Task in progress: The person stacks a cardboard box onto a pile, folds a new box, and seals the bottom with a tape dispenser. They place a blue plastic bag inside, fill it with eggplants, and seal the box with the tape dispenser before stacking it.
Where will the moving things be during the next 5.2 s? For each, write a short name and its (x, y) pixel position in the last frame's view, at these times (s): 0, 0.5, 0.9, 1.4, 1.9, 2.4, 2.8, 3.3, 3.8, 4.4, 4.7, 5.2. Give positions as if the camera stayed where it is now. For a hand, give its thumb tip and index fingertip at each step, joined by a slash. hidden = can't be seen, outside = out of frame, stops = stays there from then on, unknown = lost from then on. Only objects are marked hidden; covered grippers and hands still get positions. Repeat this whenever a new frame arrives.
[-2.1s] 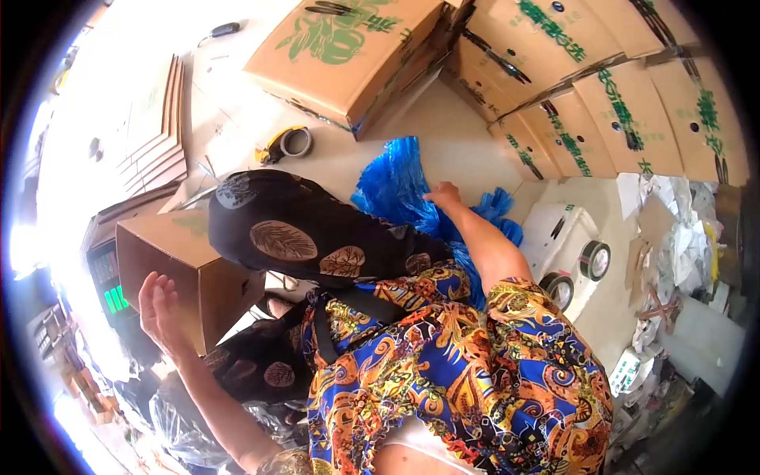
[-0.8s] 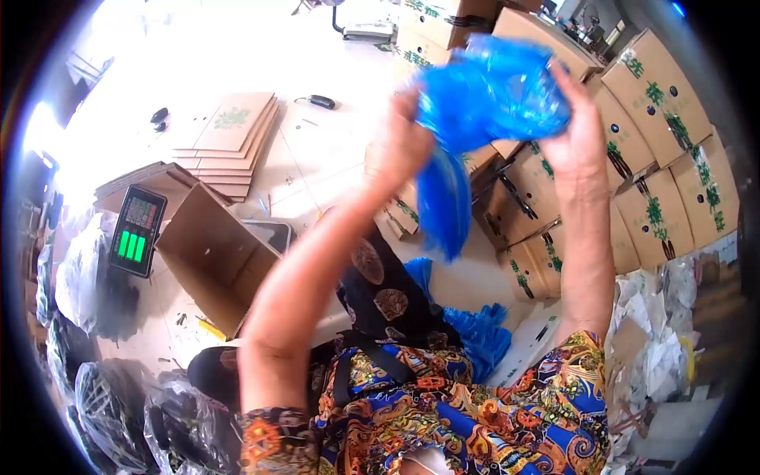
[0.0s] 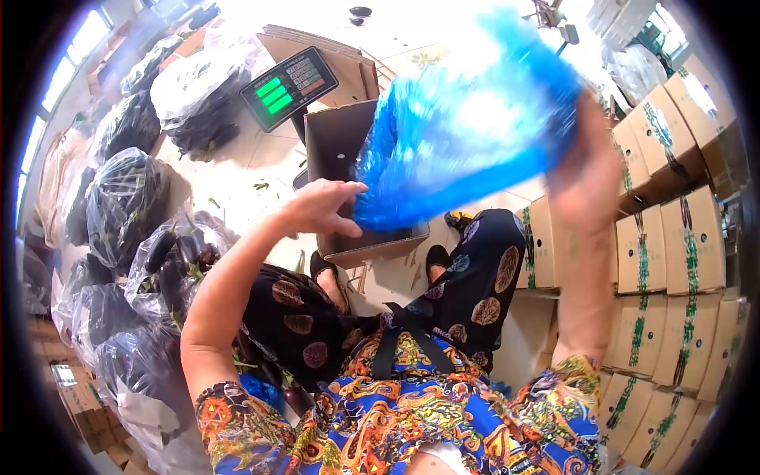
blue plastic bag: (469, 137) (412, 209) (414, 204) (443, 199) (413, 191) (401, 186) (389, 167) (365, 162) (377, 159) (358, 148) stops
left hand: (359, 236)/(364, 190) (399, 190)/(401, 195) (428, 234)/(430, 236) (381, 138)/(394, 114) (381, 134)/(366, 139) (330, 123)/(345, 132) (336, 129)/(345, 132) (259, 119)/(267, 118) (269, 119)/(273, 125) (319, 178)/(315, 170) (296, 188)/(304, 192) (305, 193)/(288, 172)
right hand: (590, 101)/(566, 83) (461, 268)/(454, 255) (422, 146)/(411, 160) (482, 191)/(460, 171) (427, 163)/(437, 169) (416, 155)/(422, 158) (413, 159)/(425, 159) (452, 131)/(446, 138) (450, 83)/(444, 91) (397, 175)/(398, 162) (430, 177)/(418, 174) (429, 196)/(437, 191)

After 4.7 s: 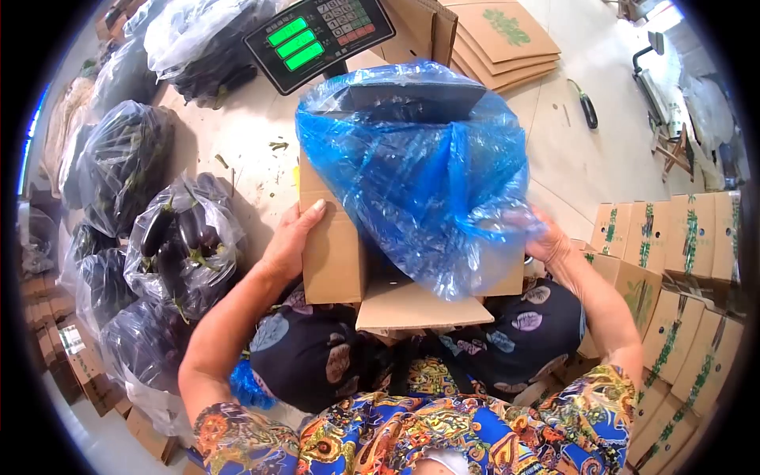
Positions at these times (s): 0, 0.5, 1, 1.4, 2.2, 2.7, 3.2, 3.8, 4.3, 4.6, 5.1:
blue plastic bag: (422, 172) (422, 172) (449, 185) (420, 223) (400, 249) (404, 226) (404, 242) (400, 232) (401, 245) (430, 234) (446, 223)
open cardboard box: (410, 214) (415, 211) (418, 206) (418, 206) (389, 239) (390, 229) (403, 239) (396, 235) (395, 240) (403, 231) (392, 225)
dark purple eggplant: hidden hidden hidden hidden hidden hidden hidden hidden (296, 283) (296, 283) (297, 256)
left hand: (321, 198)/(332, 198) (335, 200)/(311, 167) (392, 193)/(408, 188) (272, 293)/(268, 285) (299, 282)/(311, 265) (295, 239)/(308, 229) (326, 293)/(324, 281) (297, 96)/(305, 98) (318, 131)/(322, 141) (352, 202)/(353, 189) (292, 276)/(277, 255)
right hand: (510, 214)/(492, 199) (495, 221)/(503, 209) (530, 229)/(520, 224) (509, 355)/(503, 351) (455, 360)/(449, 357) (493, 344)/(492, 331) (485, 275)/(512, 219) (473, 264)/(511, 202) (480, 268)/(510, 229) (419, 261)/(421, 231) (432, 234)/(436, 228)

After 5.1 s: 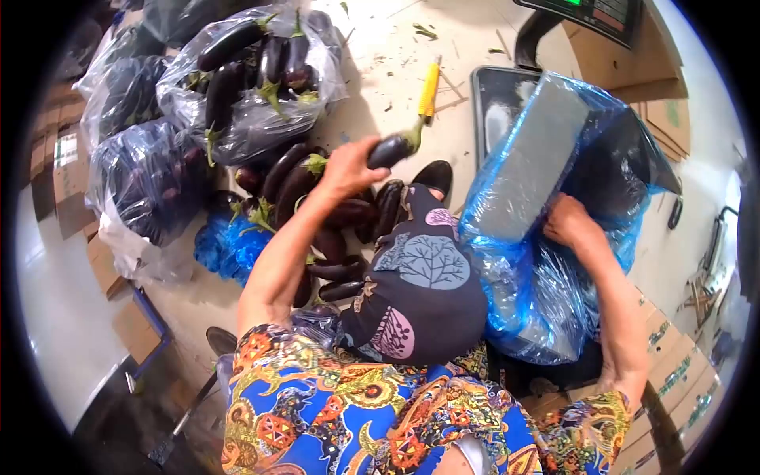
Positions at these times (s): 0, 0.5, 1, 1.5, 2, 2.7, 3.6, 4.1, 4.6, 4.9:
dark purple eggplant: (389, 151) (604, 202) hidden hidden hidden hidden hidden hidden hidden hidden
dark purple eggplant: (296, 192) (296, 186) (296, 181) (616, 217) hidden hidden hidden hidden hidden hidden
reddish purple eggplant: (349, 213) (349, 213) (349, 213) (348, 213) (348, 213) (607, 214) hidden hidden hidden hidden
large purple eggplant: (283, 170) (283, 170) (283, 170) (283, 170) (283, 170) (283, 170) (283, 170) (291, 169) (295, 167) (323, 164)
left hand: (384, 172)/(377, 140) (438, 79)/(445, 28) (306, 191)/(293, 165) (588, 221)/(645, 213) (325, 221)/(341, 194) (587, 200)/(599, 174) (257, 183)/(229, 176) (288, 197)/(267, 177) (285, 190)/(269, 168) (305, 188)/(292, 159)
right hand: (546, 221)/(549, 218) (599, 233)/(594, 205) (537, 185)/(531, 188) (667, 185)/(614, 158) (559, 164)/(550, 168) (611, 188)/(607, 185) (591, 166)/(594, 162) (586, 186)/(589, 183) (614, 215)/(609, 201) (622, 243)/(615, 221)

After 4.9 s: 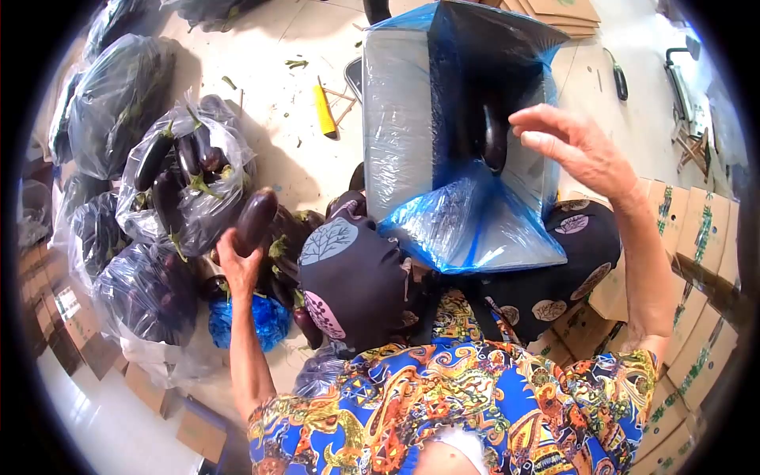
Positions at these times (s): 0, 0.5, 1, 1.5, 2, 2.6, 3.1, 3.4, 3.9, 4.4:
large purple eggplant: (254, 221) (530, 169) (502, 156) (536, 158) (533, 164) (530, 154) (522, 154) (526, 149) (542, 147) (523, 137)
short purple eggplant: (320, 300) (320, 300) (320, 300) (320, 300) (320, 300) (320, 300) (334, 304) (292, 295) (521, 116) (479, 189)
left hand: (255, 247)/(233, 229) (299, 122)/(287, 69) (256, 270)/(253, 264) (294, 326)/(288, 316) (346, 260)/(318, 246) (305, 269)/(302, 258) (330, 319)/(321, 295) (306, 321)/(296, 300) (487, 181)/(495, 124) (445, 207)/(454, 172)
right hand: (525, 139)/(513, 122) (518, 168)/(503, 130) (471, 144)/(482, 125) (492, 127)/(520, 111) (486, 138)/(516, 119) (490, 126)/(509, 116) (490, 115)/(494, 116) (511, 113)/(504, 124) (542, 98)/(517, 98) (522, 99)/(508, 96)

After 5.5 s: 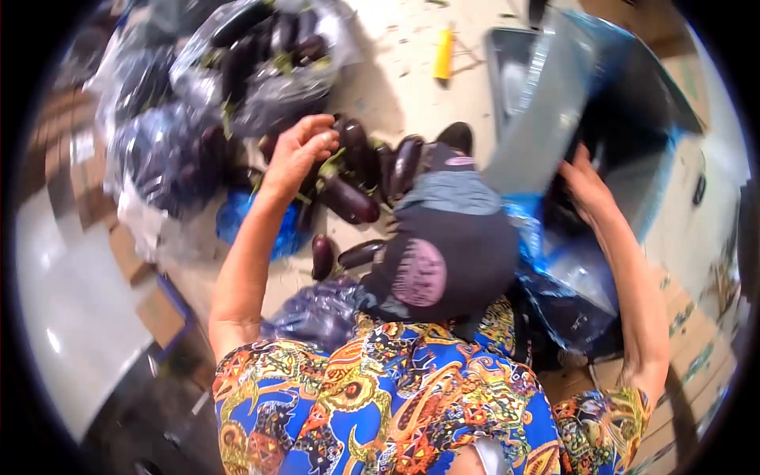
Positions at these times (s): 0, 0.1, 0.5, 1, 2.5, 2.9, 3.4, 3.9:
plump purple eggplant: (348, 198) (348, 198) (359, 202) (503, 71) hidden (576, 208) stops
long-stemmed purple eggplant: (360, 152) (360, 152) (360, 152) hidden (681, 229) (656, 171) (612, 168) (612, 217)
left hand: (330, 138)/(335, 126) (305, 175)/(303, 165) (363, 190)/(332, 194) (527, 59)/(484, 11) (614, 194)/(670, 171) (648, 130)/(629, 101) (336, 166)/(332, 160) (342, 156)/(356, 123)
right hand: (552, 158)/(571, 143) (559, 167)/(577, 150) (562, 178)/(572, 163) (659, 129)/(640, 89) (696, 201)/(672, 178) (670, 155)/(649, 144) (618, 136)/(611, 137) (628, 228)/(611, 193)

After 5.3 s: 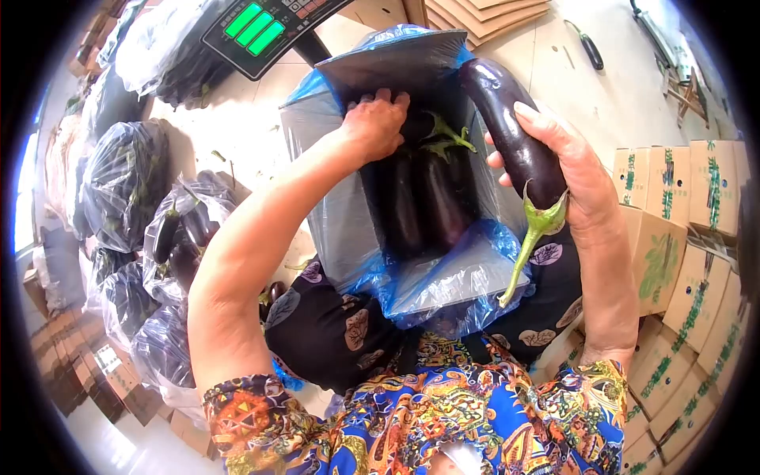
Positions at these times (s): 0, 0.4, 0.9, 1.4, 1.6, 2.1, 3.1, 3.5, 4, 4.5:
long-stemmed purple eggplant: (513, 133) (477, 135) hidden hidden hidden hidden hidden hidden hidden hidden
slender purple eggplant: (315, 282) (315, 282) (315, 282) (325, 277) (318, 278) (408, 164) (415, 146) stops
glossy purple eggplant: (323, 272) (323, 272) (323, 272) (323, 272) (323, 272) (303, 263) (209, 210) (462, 137) (458, 146) (463, 137)
left hand: (399, 136)/(399, 98) (405, 129)/(414, 104) (245, 266)/(242, 252) (327, 266)/(325, 273) (318, 270)/(316, 274) (302, 225)/(291, 194) (204, 221)/(177, 166) (467, 117)/(435, 82) (430, 166)/(435, 128) (455, 198)/(443, 190)
right hand: (527, 109)/(500, 117) (482, 120)/(468, 113) (377, 179)/(380, 131) (387, 177)/(396, 150) (396, 170)/(399, 157) (390, 120)/(382, 124) (460, 117)/(458, 107) (490, 137)/(482, 108) (457, 180)/(460, 122) (471, 147)/(473, 116)

